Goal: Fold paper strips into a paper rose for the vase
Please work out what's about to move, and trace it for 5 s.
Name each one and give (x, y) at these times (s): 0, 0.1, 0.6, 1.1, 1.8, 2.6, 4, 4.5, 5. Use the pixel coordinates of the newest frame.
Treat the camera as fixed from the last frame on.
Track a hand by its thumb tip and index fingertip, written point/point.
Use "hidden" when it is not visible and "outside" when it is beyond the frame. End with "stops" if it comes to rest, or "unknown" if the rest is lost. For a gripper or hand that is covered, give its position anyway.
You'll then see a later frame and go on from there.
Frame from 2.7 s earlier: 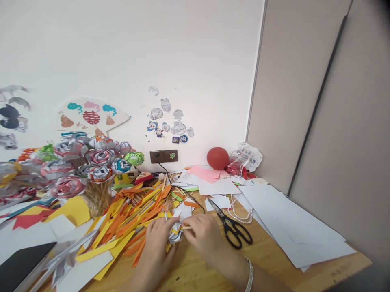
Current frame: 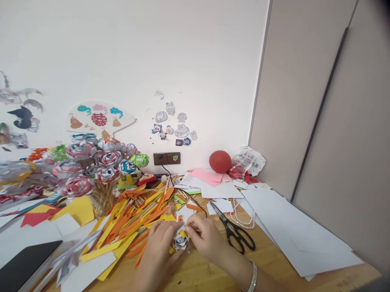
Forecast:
thin wooden stick: hidden hidden hidden hidden hidden (191, 228) (191, 224) (195, 211) hidden
right hand: (187, 228)/(186, 233) (188, 227)/(187, 233) (188, 229)/(185, 232) (186, 231)/(187, 234) (186, 226)/(187, 231) (184, 230)/(186, 231) (186, 227)/(184, 223) (192, 216)/(191, 213) (181, 236)/(184, 235)

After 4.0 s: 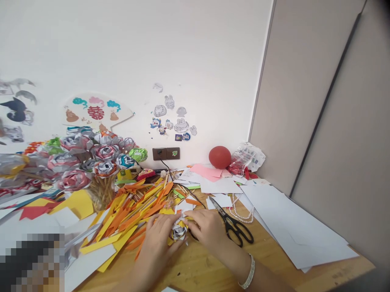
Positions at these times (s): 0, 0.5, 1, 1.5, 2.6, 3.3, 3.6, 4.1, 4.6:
thin wooden stick: (190, 218) (195, 205) hidden hidden hidden hidden hidden hidden hidden
right hand: (186, 221)/(183, 217) (192, 210)/(190, 208) (180, 230)/(183, 228) (185, 229)/(182, 228) (182, 227)/(179, 227) (184, 231)/(180, 235) (186, 231)/(182, 230) (184, 232)/(180, 232) (187, 233)/(181, 236)

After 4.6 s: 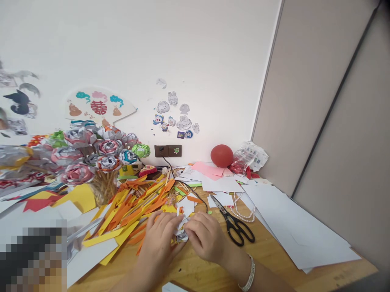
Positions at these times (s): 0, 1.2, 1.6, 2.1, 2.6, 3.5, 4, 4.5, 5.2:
thin wooden stick: hidden (194, 222) (197, 218) hidden hidden (195, 212) (199, 207) (192, 216) hidden
right hand: (190, 230)/(184, 233) (186, 227)/(188, 223) (188, 222)/(190, 220) (187, 229)/(186, 229) (188, 227)/(183, 226) (185, 225)/(185, 214) (195, 210)/(190, 210) (188, 218)/(184, 217) (190, 216)/(186, 221)

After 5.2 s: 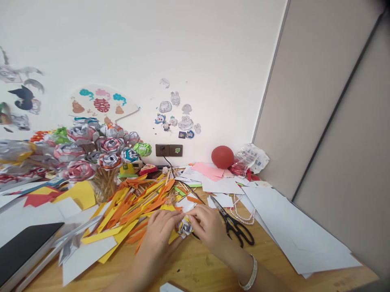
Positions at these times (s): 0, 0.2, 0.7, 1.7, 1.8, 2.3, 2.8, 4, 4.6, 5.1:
thin wooden stick: hidden hidden hidden hidden hidden (191, 215) (198, 216) (200, 210) (196, 216) hidden
right hand: (190, 216)/(186, 221) (191, 214)/(187, 214) (190, 220)/(190, 223) (191, 217)/(191, 220) (191, 217)/(191, 220) (187, 218)/(188, 212) (189, 217)/(189, 214) (189, 213)/(190, 211) (193, 219)/(189, 215) (191, 219)/(189, 223)

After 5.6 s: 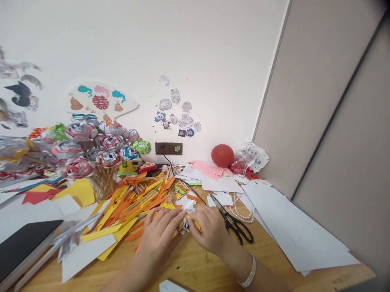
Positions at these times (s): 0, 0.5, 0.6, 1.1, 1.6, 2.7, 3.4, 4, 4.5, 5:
white and yellow paper rose: (185, 223) (186, 223) (187, 223) (185, 222) (186, 224) (186, 222) (183, 218) (186, 222) (187, 222) (185, 211)
thin wooden stick: hidden hidden hidden hidden (199, 219) hidden (204, 200) (200, 204) hidden hidden
left hand: (181, 225)/(187, 215) (179, 224)/(187, 215) (180, 225)/(187, 216) (179, 223)/(186, 213) (180, 225)/(187, 214) (177, 225)/(186, 220) (177, 223)/(181, 212) (178, 225)/(184, 215) (181, 229)/(187, 214) (179, 218)/(177, 200)
right hand: (192, 218)/(190, 223) (193, 218)/(191, 223) (194, 217)/(192, 224) (191, 217)/(187, 219) (193, 217)/(192, 222) (191, 212)/(197, 217) (192, 210)/(198, 208) (188, 211)/(197, 212) unknown

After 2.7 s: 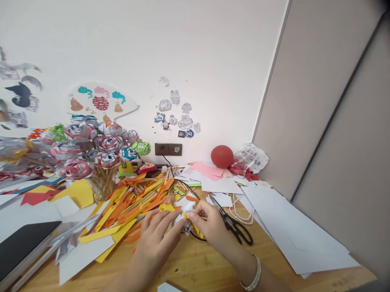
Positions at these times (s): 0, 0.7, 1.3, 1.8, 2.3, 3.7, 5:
white and yellow paper rose: (185, 223) (182, 220) (184, 223) (186, 223) (184, 212) (181, 219) (182, 221)
left hand: (176, 226)/(185, 222) (176, 224)/(180, 213) (177, 226)/(183, 216) (180, 230)/(186, 216) (178, 219)/(176, 201) (178, 229)/(183, 207) (177, 230)/(183, 210)
right hand: (190, 213)/(196, 219) (191, 211)/(197, 210) (187, 212)/(196, 213) unknown

